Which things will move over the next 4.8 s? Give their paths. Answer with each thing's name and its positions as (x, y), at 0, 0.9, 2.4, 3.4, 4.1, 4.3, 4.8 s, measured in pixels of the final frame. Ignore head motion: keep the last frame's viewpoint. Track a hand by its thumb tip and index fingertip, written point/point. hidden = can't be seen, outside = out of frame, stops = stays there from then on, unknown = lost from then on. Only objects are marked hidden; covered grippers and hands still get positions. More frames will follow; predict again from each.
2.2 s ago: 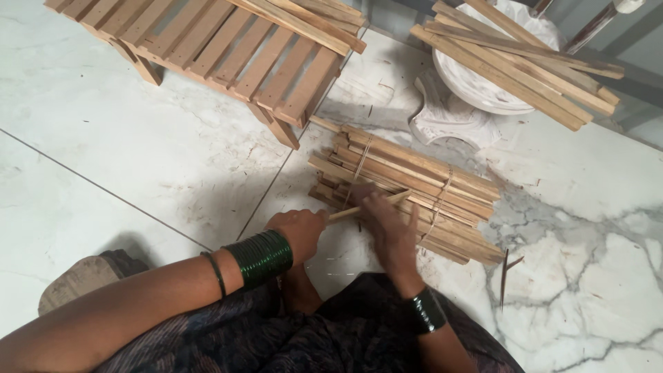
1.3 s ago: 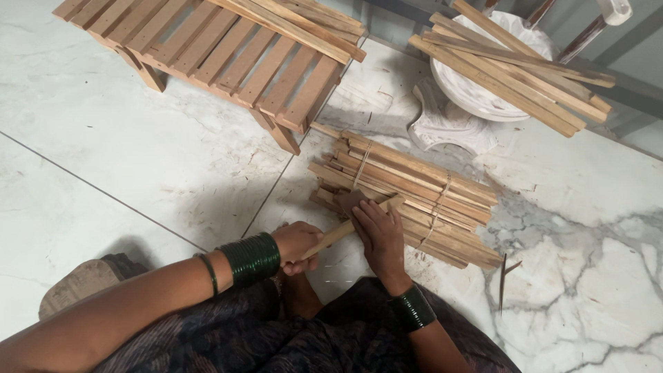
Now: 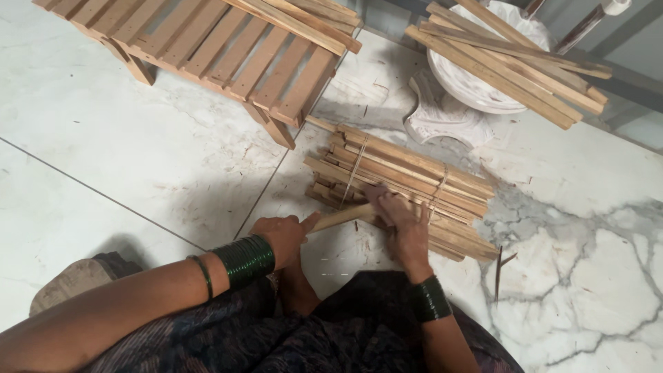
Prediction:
brown sandpaper piece: (376, 194) (386, 192) (376, 196) (382, 196) (365, 203) (390, 196) (376, 197)
right hand: (396, 222)/(386, 196) (390, 220)/(390, 195) (391, 225)/(384, 199) (398, 226)/(387, 201) (384, 229)/(374, 202) (380, 224)/(384, 200) (393, 229)/(383, 203)

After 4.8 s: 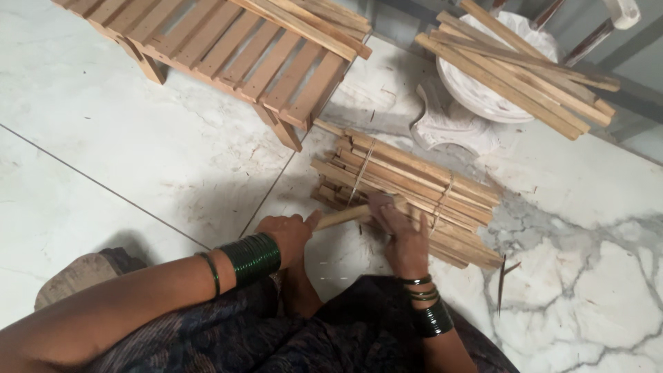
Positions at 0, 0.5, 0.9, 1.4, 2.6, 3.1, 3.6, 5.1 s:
pale wooden slat: (346, 216) (345, 215) (345, 214) (344, 213) (341, 213) (341, 213) (341, 213) (409, 242)
brown sandpaper piece: (380, 202) (380, 200) (386, 200) (373, 203) (362, 201) (384, 194) (367, 200) hidden
left hand: (296, 249)/(315, 210) (292, 253)/(312, 212) (294, 249)/(313, 211) (296, 244)/(313, 208) (308, 241)/(312, 211) (309, 238)/(311, 213) (308, 240)/(308, 217) (377, 298)/(408, 240)
right hand: (397, 234)/(387, 208) (394, 236)/(382, 208) (394, 236)/(384, 209) (392, 236)/(380, 207) (374, 229)/(369, 209) (379, 229)/(376, 202) (376, 229)/(374, 205) (400, 242)/(392, 226)

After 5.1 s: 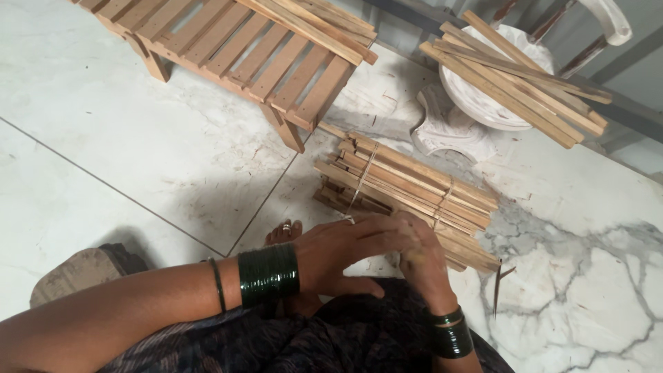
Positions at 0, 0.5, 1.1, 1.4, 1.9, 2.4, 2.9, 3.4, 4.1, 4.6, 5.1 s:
pale wooden slat: (408, 245) (373, 224) (368, 223) (361, 232) (362, 231) (361, 225) (359, 223) (377, 199) (371, 155) (422, 162) (433, 172)
brown sandpaper piece: hidden (426, 221) (393, 200) (352, 205) (356, 204) (366, 200) (366, 199) (388, 207) (382, 173) (411, 178) (424, 182)
left hand: (380, 297)/(411, 241) (365, 248)/(364, 239) (360, 245)/(362, 236) (356, 254)/(359, 244) (358, 251)/(358, 244) (358, 237)/(356, 232) (360, 228)/(358, 223) (387, 186)/(375, 193) (382, 131)/(374, 148) (446, 141)/(425, 137) (476, 152)/(457, 144)
right hand: (399, 244)/(392, 229) (426, 232)/(417, 220) (404, 229)/(393, 199) (377, 237)/(370, 216) (380, 241)/(371, 220) (387, 233)/(376, 210) (382, 231)/(375, 206) (379, 209)/(388, 186) (380, 179)/(386, 159) (403, 178)/(414, 169) (415, 180)/(429, 176)

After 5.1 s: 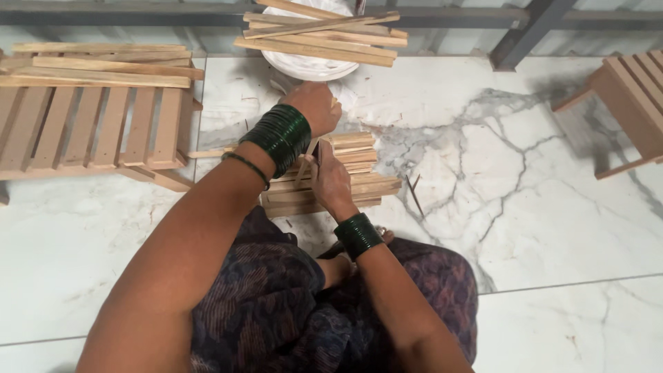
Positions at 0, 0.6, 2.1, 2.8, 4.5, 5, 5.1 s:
pale wooden slat: (317, 140) (298, 145) (250, 177) (238, 173) hidden (331, 143) (328, 143)
brown sandpaper piece: (316, 152) (305, 162) (281, 187) (266, 171) hidden hidden hidden
left hand: (337, 105)/(321, 107) (312, 119)/(309, 133) (230, 157)/(249, 145) (261, 171)/(269, 143) (363, 132)/(355, 117) (353, 132)/(347, 119) (355, 139)/(341, 115)
right hand: (308, 155)/(317, 145) (303, 164)/(306, 148) (289, 196)/(275, 172) (295, 206)/(303, 168) (344, 157)/(341, 147) (325, 177)/(332, 170) (327, 176)/(331, 167)

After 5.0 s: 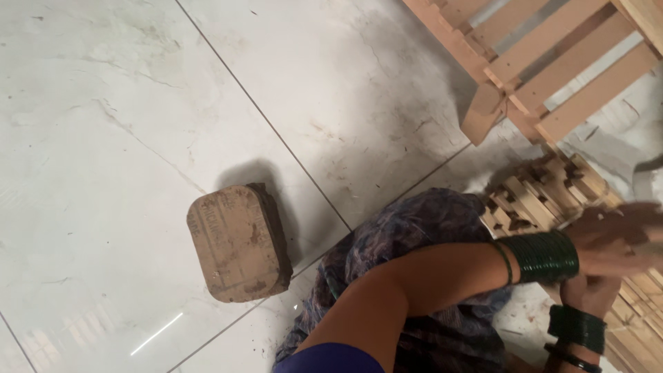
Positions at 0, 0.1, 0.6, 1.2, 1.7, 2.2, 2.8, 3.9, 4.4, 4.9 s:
pale wooden slat: (644, 249) (647, 248) (643, 235) (639, 239) (595, 225) (580, 108) (551, 53) stops
brown sandpaper piece: hidden hidden hidden hidden hidden (623, 189) (632, 181) (516, 255) (529, 257) (661, 337)
thin wooden slat: hidden hidden hidden hidden hidden hidden (581, 252) (581, 252) (572, 254) (555, 249)
left hand: outside (661, 265)/outside (661, 259)/outside (642, 245)/outside (610, 234)/(645, 202) (574, 206)/(553, 172) (525, 230)/(546, 181) (513, 219)/(540, 173) (509, 236)/(537, 187) (503, 254)/(545, 209)
right hand: (565, 246)/(578, 247) (576, 254)/(590, 250) (570, 246)/(590, 240) (567, 244)/(586, 238) (540, 231)/(557, 222) (597, 190)/(616, 186) (609, 177)/(633, 170) (508, 253)/(524, 241) (526, 249)/(535, 240) (647, 313)/outside

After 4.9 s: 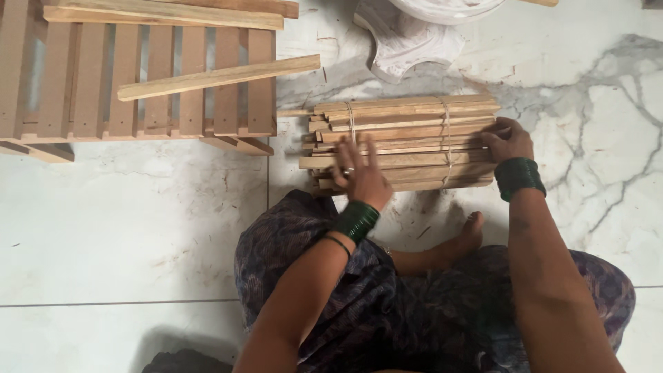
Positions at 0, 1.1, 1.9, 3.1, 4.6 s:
brown sandpaper piece: (497, 131) (528, 139) (478, 151) (278, 157) (341, 180)
thin wooden slat: (384, 160) (403, 162) (376, 156) (321, 153) (324, 163)
left hand: (382, 182)/(367, 133) (341, 158)/(316, 115) (301, 163)/(301, 156) (251, 139)/(252, 141) (217, 156)/(236, 122)
right hand: (477, 127)/(494, 110) (508, 136)/(521, 126) (461, 155)/(470, 135) (272, 161)/(262, 158) (333, 174)/(333, 166)

